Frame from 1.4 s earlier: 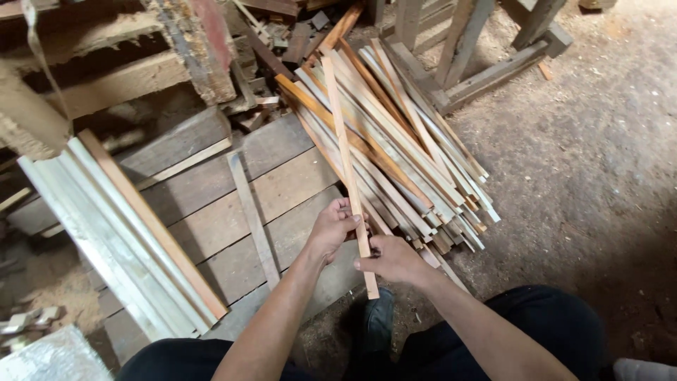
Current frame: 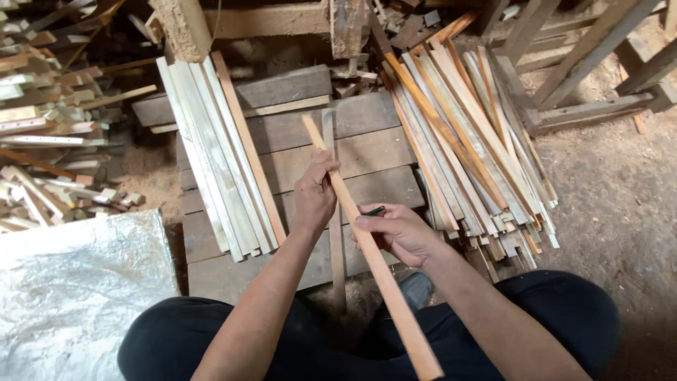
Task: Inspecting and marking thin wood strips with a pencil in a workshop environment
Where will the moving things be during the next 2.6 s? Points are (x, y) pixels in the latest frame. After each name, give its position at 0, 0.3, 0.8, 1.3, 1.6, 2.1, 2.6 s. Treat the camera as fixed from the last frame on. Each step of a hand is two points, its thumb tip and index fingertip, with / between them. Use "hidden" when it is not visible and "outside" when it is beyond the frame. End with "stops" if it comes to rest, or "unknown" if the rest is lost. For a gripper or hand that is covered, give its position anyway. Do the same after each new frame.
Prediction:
light tan wood strip: (363, 235) (346, 215) (317, 209) (322, 196) (327, 184) (350, 187) (351, 193)
gray-brown wood strip: (335, 215) (335, 215) (335, 215) (349, 203) (366, 192) (357, 177) (350, 189)
dark green pencil: (372, 213) (358, 211) (344, 222) (366, 221) (381, 220) (386, 215) (384, 223)
left hand: (326, 172)/(340, 164) (347, 203)/(346, 207) (326, 215)/(322, 213) (326, 214)/(327, 203) (335, 206)/(333, 194) (366, 202)/(363, 188) (366, 202)/(361, 185)
right hand: (360, 221)/(357, 215) (346, 224)/(345, 210) (330, 231)/(343, 227) (347, 230)/(357, 229) (359, 220)/(376, 211) (368, 223)/(380, 206) (365, 230)/(375, 209)

